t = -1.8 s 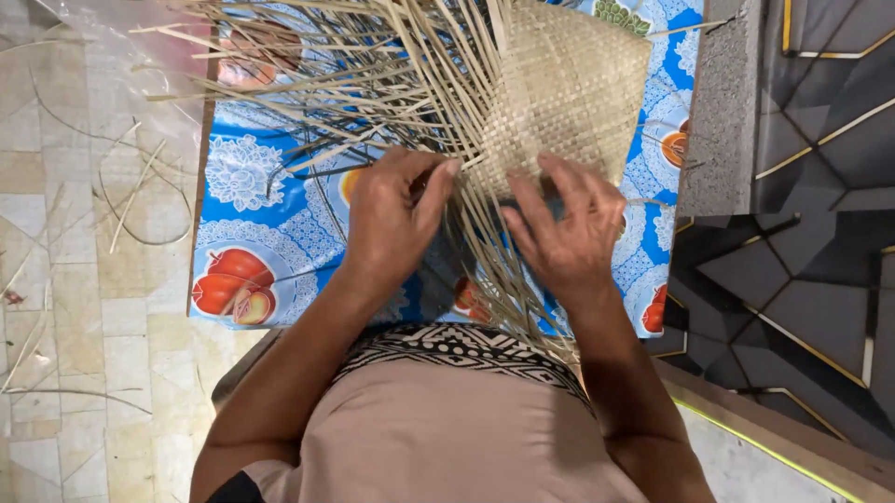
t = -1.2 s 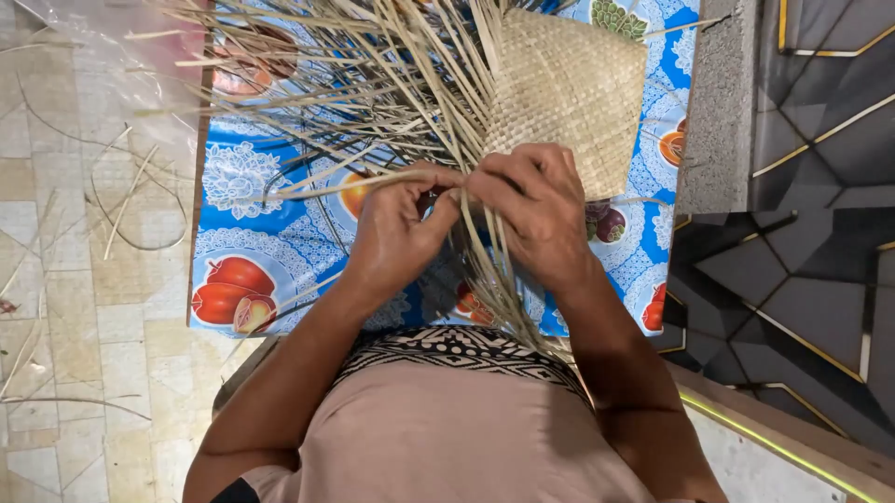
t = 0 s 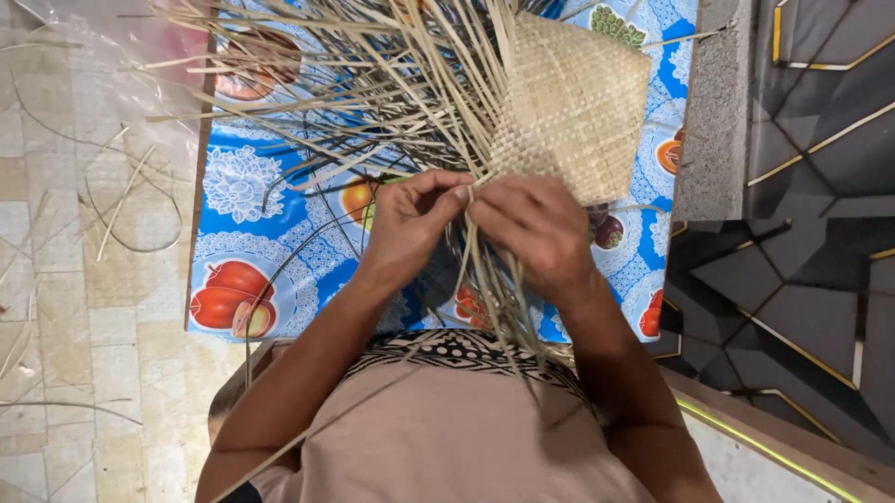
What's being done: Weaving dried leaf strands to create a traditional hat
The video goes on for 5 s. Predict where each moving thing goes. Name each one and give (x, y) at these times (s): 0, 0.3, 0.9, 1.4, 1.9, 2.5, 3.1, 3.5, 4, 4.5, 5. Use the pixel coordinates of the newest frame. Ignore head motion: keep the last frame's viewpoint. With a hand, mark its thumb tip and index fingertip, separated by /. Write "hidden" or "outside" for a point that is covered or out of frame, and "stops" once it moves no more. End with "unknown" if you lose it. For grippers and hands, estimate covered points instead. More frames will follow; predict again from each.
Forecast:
partly woven leaf hat with loose strands: (562, 109) (572, 114) (561, 106) (569, 125) (560, 118) (560, 124) (536, 111) (550, 121) (551, 120) (556, 113) (567, 107)
left hand: (473, 187)/(481, 182) (478, 192)/(484, 194) (470, 179)/(475, 175) (483, 187)/(486, 194) (472, 169)/(467, 167) (477, 175)/(479, 180) (459, 139)/(449, 157) (471, 148)/(462, 155) (465, 133)/(459, 166) (476, 134)/(478, 139) (499, 129)/(497, 140)
right hand: (476, 224)/(464, 208) (479, 196)/(475, 182) (490, 241)/(472, 206) (455, 114)/(439, 83) (491, 177)/(477, 174) (454, 100)/(430, 92) (488, 57)/(481, 86) (469, 124)/(468, 121) (477, 97)/(468, 108) (456, 230)/(434, 213) (477, 248)/(482, 241)

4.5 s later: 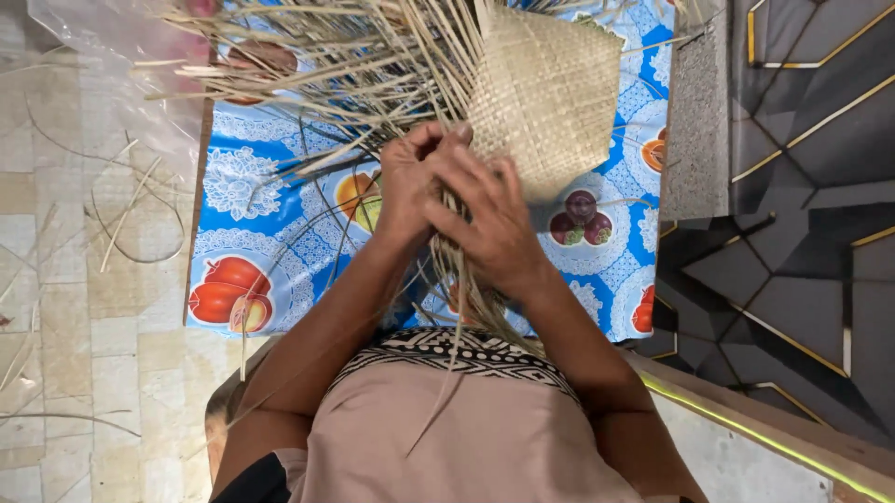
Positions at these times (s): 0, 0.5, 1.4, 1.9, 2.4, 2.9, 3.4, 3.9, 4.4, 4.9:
left hand: (463, 127)/(465, 133) (484, 123)/(483, 133) (480, 166)/(469, 152) (476, 148)/(456, 137) (478, 147)/(457, 130) (420, 230)/(423, 229) (457, 159)/(453, 180) (453, 168)/(465, 173) (460, 168)/(467, 155) (459, 159)/(470, 158)
right hand: (443, 216)/(422, 200) (464, 233)/(470, 229) (493, 149)/(478, 144) (478, 146)/(477, 144) (284, 353)/(280, 343) (548, 164)/(562, 148) (497, 203)/(516, 160) (471, 164)/(461, 159) (466, 151)/(464, 145) (468, 191)/(461, 188)

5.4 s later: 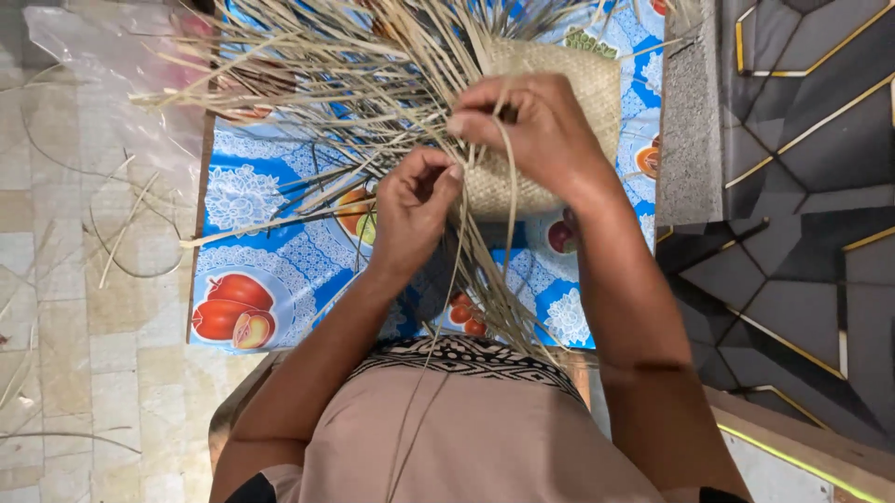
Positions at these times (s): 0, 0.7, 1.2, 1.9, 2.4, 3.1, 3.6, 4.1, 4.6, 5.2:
left hand: (459, 170)/(458, 177) (460, 181)/(454, 160) (468, 185)/(474, 187) (460, 177)/(464, 182) (466, 184)/(470, 194) (469, 177)/(466, 190) (469, 177)/(467, 192) (479, 191)/(448, 233) (481, 182)/(469, 172) (478, 179)/(460, 151)
right hand: (451, 127)/(449, 124) (472, 190)/(465, 181) (464, 159)/(451, 159) (480, 211)/(462, 209) (456, 88)/(455, 112) (476, 236)/(465, 216) (547, 266)/(548, 228) (658, 200)/(663, 184) (492, 169)/(480, 166) (477, 178)/(481, 180)

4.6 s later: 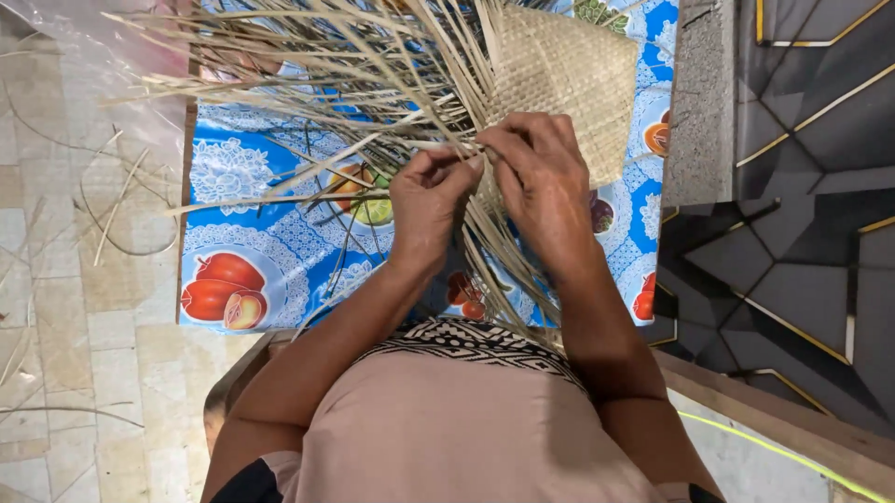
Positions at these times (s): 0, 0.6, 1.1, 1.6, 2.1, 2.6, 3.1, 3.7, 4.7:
partly woven leaf hat with loose strands: (551, 103) (553, 109) (543, 118) (551, 112) (552, 111) (554, 120) (556, 118) (556, 119) (551, 126)
left hand: (482, 160)/(469, 150) (479, 157)/(460, 128) (466, 148)/(453, 125) (438, 238)/(440, 233) (467, 166)/(465, 190) (461, 188)/(469, 183) (471, 184)/(477, 174) (466, 176)/(473, 172) (475, 169)/(480, 180)
right hand: (493, 147)/(481, 144) (478, 157)/(482, 159) (283, 380)/(267, 376) (537, 214)/(577, 156) (487, 204)/(494, 164) (472, 160)/(460, 153) (472, 157)/(476, 145) (464, 162)/(455, 159) (476, 168)/(461, 163)

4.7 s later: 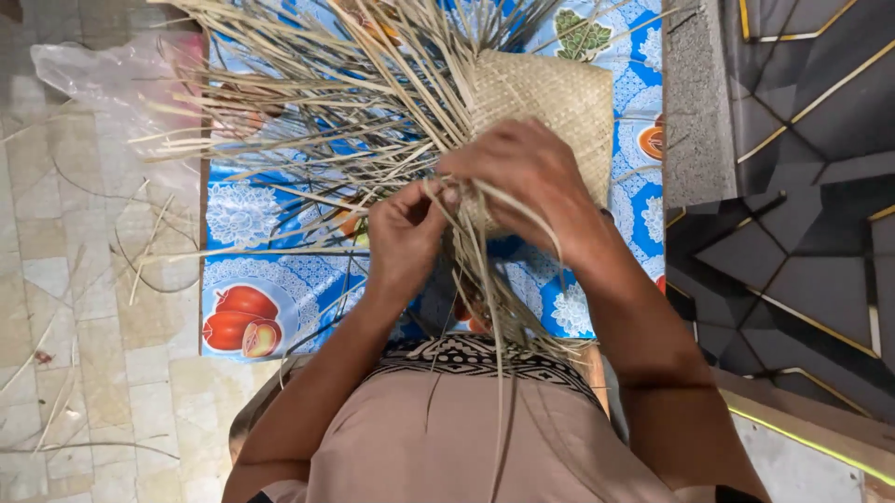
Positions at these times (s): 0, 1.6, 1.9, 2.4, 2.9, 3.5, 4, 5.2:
partly woven leaf hat with loose strands: (531, 140) (514, 145) (526, 148) (526, 149) (533, 146) (555, 126) (563, 128) (539, 137)
left hand: (463, 186)/(469, 196) (434, 185)/(431, 187) (445, 189)/(439, 203) (463, 172)/(462, 185) (456, 168)/(448, 174) (220, 110)/(247, 98) (509, 197)/(486, 242) (468, 178)/(430, 124)
right hand: (464, 186)/(449, 182) outside/(457, 0) (441, 179)/(438, 171) (478, 231)/(465, 219) (447, 308)/(450, 303) (660, 227)/(762, 220) (596, 44)/outside (459, 158)/(465, 155)

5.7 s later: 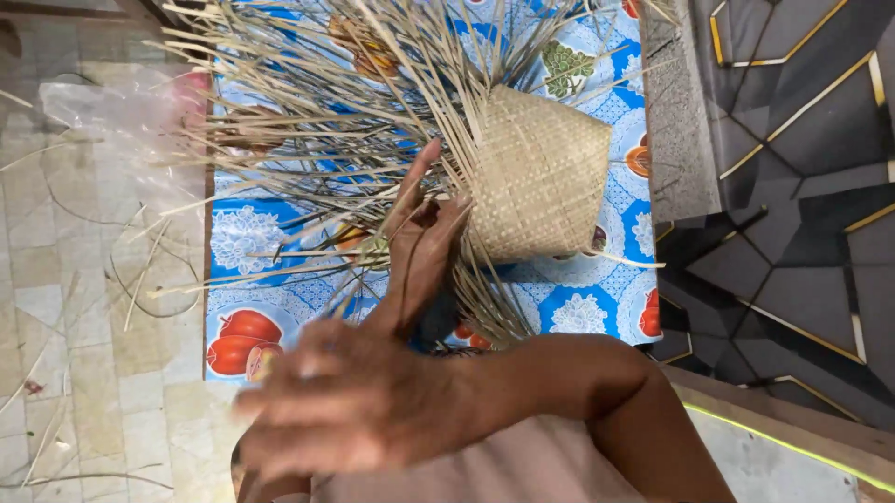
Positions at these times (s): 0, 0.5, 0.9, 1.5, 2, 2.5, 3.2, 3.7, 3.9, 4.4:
left hand: (468, 196)/(438, 143) (474, 205)/(404, 146) (446, 216)/(397, 156) (453, 211)/(440, 222) (445, 228)/(454, 232) (445, 228)/(464, 224) (448, 218)/(457, 214) (453, 221)/(452, 213) (453, 220)/(449, 216) (455, 218)/(463, 230)
right hand: (275, 465)/(258, 450) (431, 181)/(445, 182) (461, 106)/(480, 63) (502, 252)/(512, 208) (461, 234)/(445, 231) (455, 206)/(452, 207) (455, 257)/(444, 248) (455, 200)/(459, 183) (455, 224)/(456, 220) (460, 229)/(446, 227)

